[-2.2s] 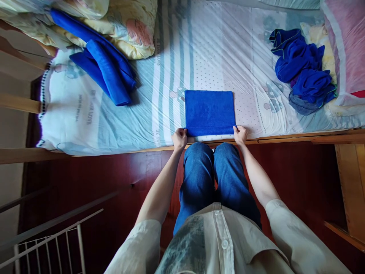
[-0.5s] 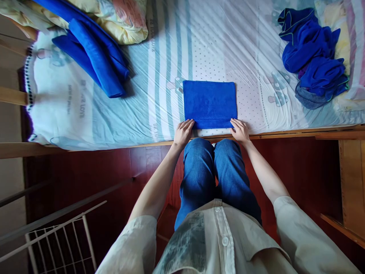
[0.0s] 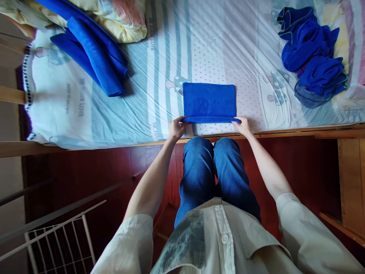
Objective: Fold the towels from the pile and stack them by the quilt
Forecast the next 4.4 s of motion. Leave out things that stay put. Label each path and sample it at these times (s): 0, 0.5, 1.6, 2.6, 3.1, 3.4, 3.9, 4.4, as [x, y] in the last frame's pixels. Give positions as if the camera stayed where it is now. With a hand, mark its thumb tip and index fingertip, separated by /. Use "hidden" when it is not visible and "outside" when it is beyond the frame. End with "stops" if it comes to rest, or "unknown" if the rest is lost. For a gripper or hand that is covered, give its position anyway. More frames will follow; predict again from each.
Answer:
left hand: [186, 122]/[188, 118] [186, 117]/[185, 118] [183, 117]/[184, 123] [183, 118]/[184, 122] [185, 120]/[185, 123] [186, 122]/[184, 121] [191, 127]/[193, 119] [188, 129]/[193, 118]

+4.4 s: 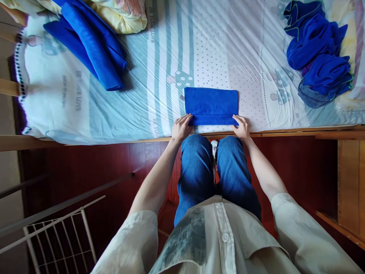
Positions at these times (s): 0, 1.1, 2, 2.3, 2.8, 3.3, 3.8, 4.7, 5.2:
left hand: [189, 126]/[194, 116] [189, 117]/[187, 118] [185, 111]/[184, 117] [185, 111]/[184, 117] [185, 112]/[184, 118] [185, 112]/[184, 118] [185, 113]/[184, 117] [187, 115]/[190, 112] [196, 122]/[191, 111]
right hand: [234, 125]/[230, 116] [233, 116]/[238, 119] [236, 111]/[241, 120] [236, 111]/[241, 120] [236, 112]/[240, 121] [236, 112]/[241, 120] [236, 112]/[240, 121] [235, 116]/[231, 113] [230, 122]/[232, 112]

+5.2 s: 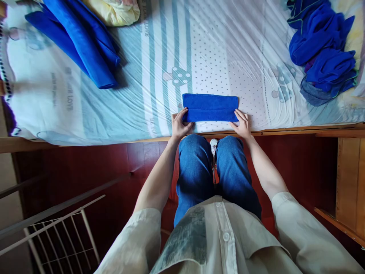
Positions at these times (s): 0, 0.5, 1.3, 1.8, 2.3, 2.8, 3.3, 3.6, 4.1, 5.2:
blue towel: [210, 107] [211, 106] [210, 111] [210, 112] [210, 112] [212, 111] [215, 110] [216, 110] [211, 106] [82, 39]
left hand: [195, 121]/[189, 109] [187, 116]/[187, 110] [183, 108]/[182, 114] [183, 107]/[182, 113] [183, 108]/[182, 113] [182, 107]/[179, 107] [193, 129]/[194, 130] [195, 128]/[196, 127] [192, 127]/[192, 122] [117, 83]/[104, 76]
right hand: [230, 121]/[232, 110] [236, 116]/[233, 110] [235, 109]/[235, 114] [235, 110]/[236, 116] [234, 110]/[235, 115] [229, 105]/[228, 99] [200, 122]/[194, 105] [200, 118]/[195, 106] [193, 113]/[189, 101] outside

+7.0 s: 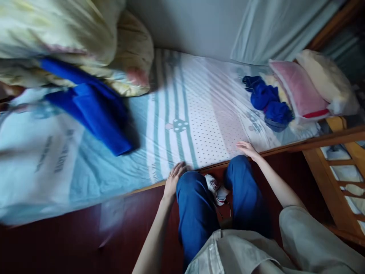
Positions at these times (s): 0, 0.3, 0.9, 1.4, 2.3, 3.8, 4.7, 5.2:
blue towel: [278, 112] [278, 112] [280, 114] [288, 109] [322, 239] [241, 227] [257, 194] [256, 199]
left hand: [184, 172]/[187, 166] [189, 171]/[192, 164] [184, 172]/[190, 164] [185, 171]/[191, 161] outside/[356, 196] outside/[171, 241] [107, 234]/[129, 213] [76, 267]/[95, 242]
right hand: [236, 147]/[236, 144] [256, 144]/[256, 141] [277, 124]/[275, 121] [304, 104]/[309, 96] outside [287, 222]/[289, 227] [341, 166]/[332, 165] [341, 169]/[334, 168]

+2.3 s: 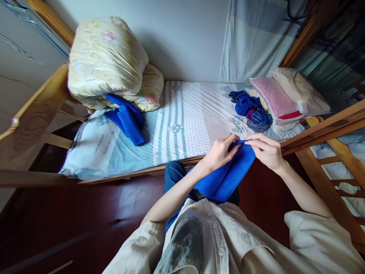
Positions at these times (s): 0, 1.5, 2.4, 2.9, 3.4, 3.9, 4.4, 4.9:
blue towel: [227, 172] [190, 172] [202, 154] [200, 155] [198, 138] [197, 114] [198, 131] [199, 135]
left hand: [240, 144]/[239, 144] [131, 161]/[144, 159] [121, 154]/[130, 151] [110, 158]/[116, 160] [140, 127]/[143, 127] [145, 126]/[151, 126] [161, 149]/[165, 148] [158, 155]/[161, 157]
right hand: [250, 141]/[240, 144] [237, 187]/[240, 192] [273, 143]/[269, 144] [276, 146]/[275, 147] [254, 122]/[254, 123] [246, 119]/[245, 120] [238, 140]/[236, 140] [240, 146]/[236, 145]

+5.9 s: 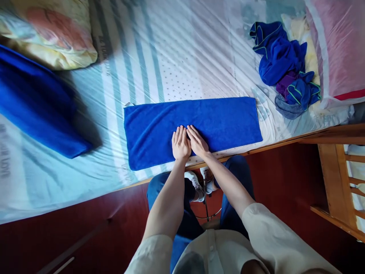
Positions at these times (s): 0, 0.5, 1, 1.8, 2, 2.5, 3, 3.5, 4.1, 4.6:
left hand: [187, 139]/[185, 128] [187, 139]/[185, 127] [186, 139]/[185, 128] [218, 132]/[219, 121] [206, 128]/[209, 117] [147, 141]/[144, 129] [182, 132]/[178, 120] [169, 118]/[159, 108] [177, 131]/[172, 121] [177, 133]/[173, 121]
right hand: [190, 138]/[183, 129] [213, 131]/[208, 122] [247, 124]/[247, 114] stops

